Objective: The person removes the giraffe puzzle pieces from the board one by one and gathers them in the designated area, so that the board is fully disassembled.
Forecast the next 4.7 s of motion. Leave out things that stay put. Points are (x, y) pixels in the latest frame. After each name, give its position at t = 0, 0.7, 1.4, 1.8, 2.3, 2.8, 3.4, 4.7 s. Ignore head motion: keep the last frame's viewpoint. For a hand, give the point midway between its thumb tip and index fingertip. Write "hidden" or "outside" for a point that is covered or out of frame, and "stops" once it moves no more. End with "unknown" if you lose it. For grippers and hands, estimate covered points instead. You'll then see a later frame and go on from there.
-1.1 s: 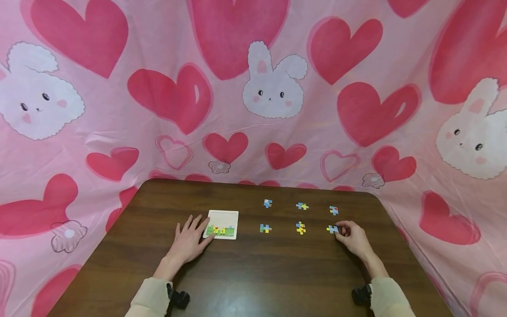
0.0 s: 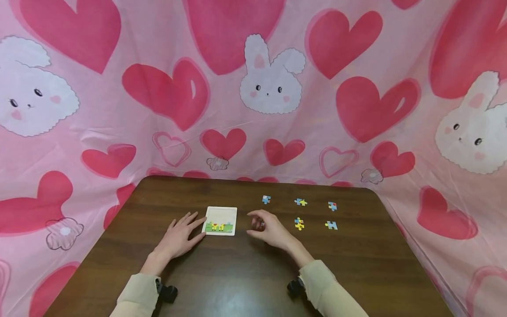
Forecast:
green and yellow corner puzzle piece: (208, 227) (208, 227) (209, 226) (208, 226) (208, 225) (210, 223) (226, 217) (259, 259)
right hand: (247, 226) (210, 228) (209, 229) (209, 228) (208, 228) (209, 227) (227, 220) (259, 263)

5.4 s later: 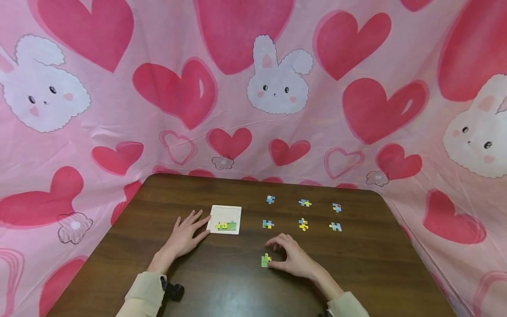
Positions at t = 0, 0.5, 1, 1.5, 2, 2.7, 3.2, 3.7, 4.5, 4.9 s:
yellow and green giraffe legs puzzle piece: (223, 226) (223, 226) (223, 226) (223, 226) (223, 225) (224, 225) (224, 226) (222, 226) (223, 223) (226, 213)
right hand: (266, 259) (250, 236) (233, 225) (217, 231) (219, 230) (219, 229) (220, 232) (219, 230) (219, 228) (224, 217)

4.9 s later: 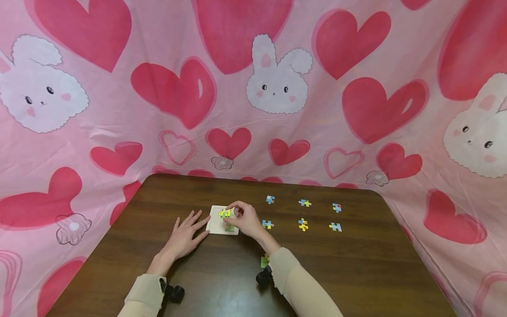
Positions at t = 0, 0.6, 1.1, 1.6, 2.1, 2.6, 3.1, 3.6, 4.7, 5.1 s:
yellow and green giraffe legs puzzle piece: (225, 213) (244, 213) (270, 222) (294, 240) (300, 255) (302, 262) stops
right hand: (223, 217) (242, 216) (269, 226) (293, 244) (300, 260) (303, 267) (290, 249) (253, 227) (230, 232) (228, 230)

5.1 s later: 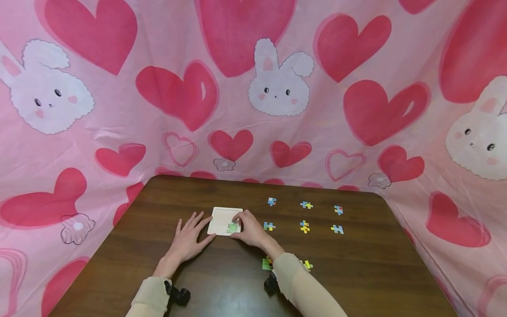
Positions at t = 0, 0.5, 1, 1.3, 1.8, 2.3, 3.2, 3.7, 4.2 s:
green corner puzzle piece with blue tab: (232, 227) (231, 227) (231, 226) (232, 225) (238, 216) (258, 217) (304, 237) (338, 258) (344, 266)
right hand: (230, 232) (228, 231) (227, 230) (228, 229) (236, 220) (256, 220) (304, 242) (337, 262) (344, 271)

